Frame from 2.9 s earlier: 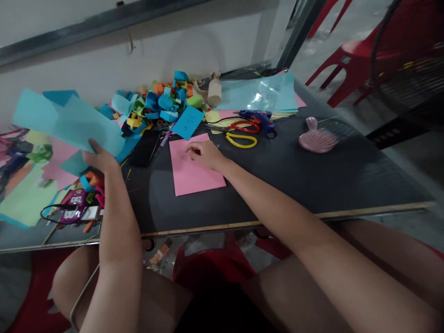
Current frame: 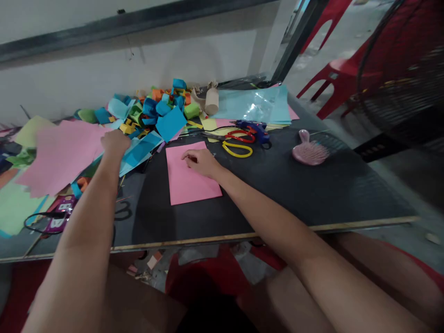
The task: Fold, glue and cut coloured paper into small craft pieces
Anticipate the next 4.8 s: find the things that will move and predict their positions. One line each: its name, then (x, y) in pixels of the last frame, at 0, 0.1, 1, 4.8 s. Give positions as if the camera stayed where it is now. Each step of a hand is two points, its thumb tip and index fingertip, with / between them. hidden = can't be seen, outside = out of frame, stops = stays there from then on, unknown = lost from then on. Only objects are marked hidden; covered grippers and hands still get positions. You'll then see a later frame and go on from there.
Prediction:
bunch of light blue paper offcuts: (129, 161) (129, 161) (115, 97) (162, 164)
right hand: (187, 160)/(181, 161) (187, 160)/(181, 161) (187, 160)/(180, 162) (186, 151)/(185, 147)

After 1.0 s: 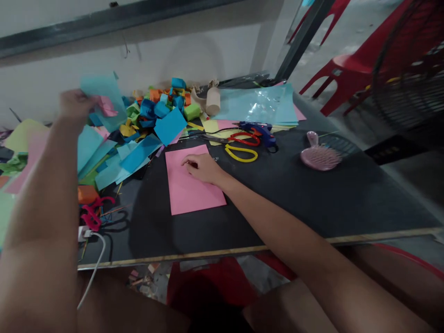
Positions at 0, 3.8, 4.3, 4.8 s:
bunch of light blue paper offcuts: (104, 102) (161, 174) (153, 165) (157, 160)
light blue paper strip: hidden (207, 135) (206, 139) (203, 158)
left hand: (102, 93)/(96, 99) (183, 160)/(188, 164) (168, 158)/(168, 162) (166, 156)/(167, 159)
right hand: (188, 165)/(181, 167) (188, 160)/(187, 154) (222, 127)/(219, 135) (205, 149)/(204, 136)

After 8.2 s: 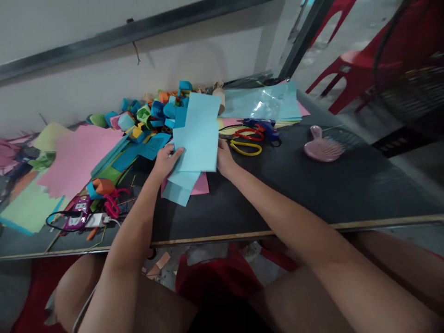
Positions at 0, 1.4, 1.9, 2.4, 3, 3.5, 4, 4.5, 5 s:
bunch of light blue paper offcuts: (196, 134) hidden (229, 104) stops
light blue paper strip: hidden (185, 140) (186, 139) (185, 141) (194, 149) (189, 149) (190, 147) (191, 146) (182, 145)
light blue paper strip: (180, 188) (170, 148) stops
left hand: (183, 148)/(180, 151) (188, 158)/(188, 148) (188, 158)/(188, 147) (188, 159)/(189, 147) (200, 167)/(203, 155) (187, 161)/(194, 159) (165, 152)/(155, 140) (185, 157)/(191, 150) (181, 153)/(185, 141)

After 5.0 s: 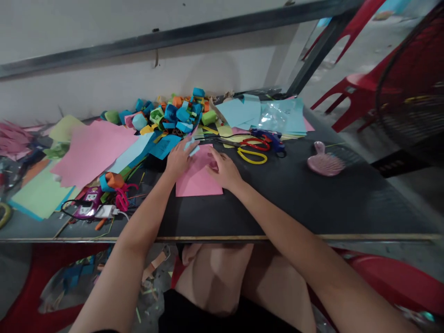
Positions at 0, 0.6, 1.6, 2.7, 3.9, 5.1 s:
small blue paper card: (164, 146) (164, 146) (203, 159) (206, 159) (214, 153) (207, 133)
light blue paper strip: (192, 147) (213, 147) (210, 142) hidden hidden hidden
left hand: (190, 154)/(195, 144) (195, 156)/(195, 141) (203, 169)/(205, 168) (197, 159)/(194, 154) (168, 156)/(158, 151) unknown
right hand: (208, 167)/(205, 148) (216, 160)/(211, 156) (219, 158)/(217, 152) (217, 158)/(214, 157) (225, 154)/(224, 150) (172, 150)/(172, 131)

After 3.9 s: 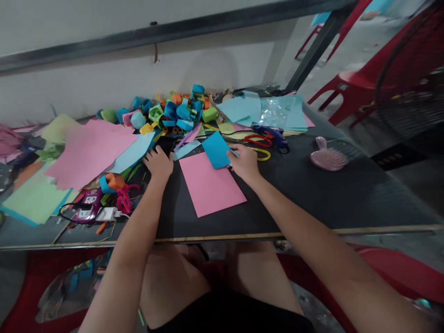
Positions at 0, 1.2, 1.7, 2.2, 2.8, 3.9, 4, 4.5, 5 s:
pink paper sheet: (211, 183) hidden (167, 171) (231, 173) (220, 188) stops
long blue paper strip with writing: (141, 151) (141, 151) (141, 151) (141, 151) (143, 142) (228, 129) (232, 138) (227, 123) (223, 129)
small blue paper card: (217, 150) (210, 127) stops
right hand: (228, 150)/(227, 147) (175, 147)/(174, 127) (171, 191)/(160, 186) (236, 137)/(235, 144) (209, 165)/(199, 160) (219, 147)/(219, 150) (223, 143)/(224, 147) (226, 140)/(226, 145) (231, 141)/(232, 145)

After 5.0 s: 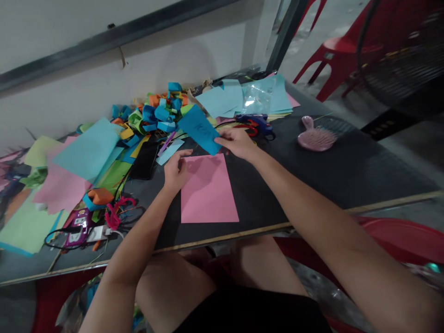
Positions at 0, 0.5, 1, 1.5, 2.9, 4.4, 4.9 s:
pink paper sheet: (207, 188) (207, 188) (207, 188) (207, 188) (200, 178) (199, 176) (202, 175)
long blue paper strip with writing: (201, 130) (204, 163) (206, 162) (205, 163) (195, 148) stops
left hand: (189, 158)/(191, 156) (203, 180)/(202, 167) (204, 179)/(204, 166) (204, 180)/(203, 169) (178, 151)/(181, 154) (178, 150)/(180, 154) (181, 152)/(170, 167)
right hand: (212, 140)/(215, 143) (214, 159)/(211, 156) (218, 160)/(213, 158) (219, 164)/(213, 160) (211, 143)/(212, 154) (213, 141)/(220, 153) (212, 140)/(228, 150)

